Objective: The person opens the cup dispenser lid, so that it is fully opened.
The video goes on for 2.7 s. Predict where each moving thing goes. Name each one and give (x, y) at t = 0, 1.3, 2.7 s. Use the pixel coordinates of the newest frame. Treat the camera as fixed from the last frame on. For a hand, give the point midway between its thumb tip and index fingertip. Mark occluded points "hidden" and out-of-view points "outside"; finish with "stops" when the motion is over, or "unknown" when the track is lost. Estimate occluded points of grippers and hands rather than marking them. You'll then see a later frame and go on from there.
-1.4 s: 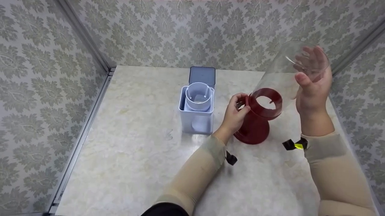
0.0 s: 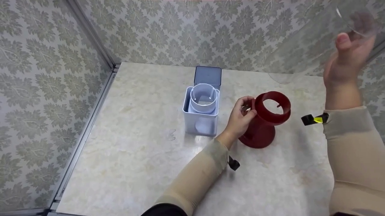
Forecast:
clear plastic tube lid: (322, 41) (265, 73) (265, 76)
right hand: (339, 25) (274, 61) (290, 60)

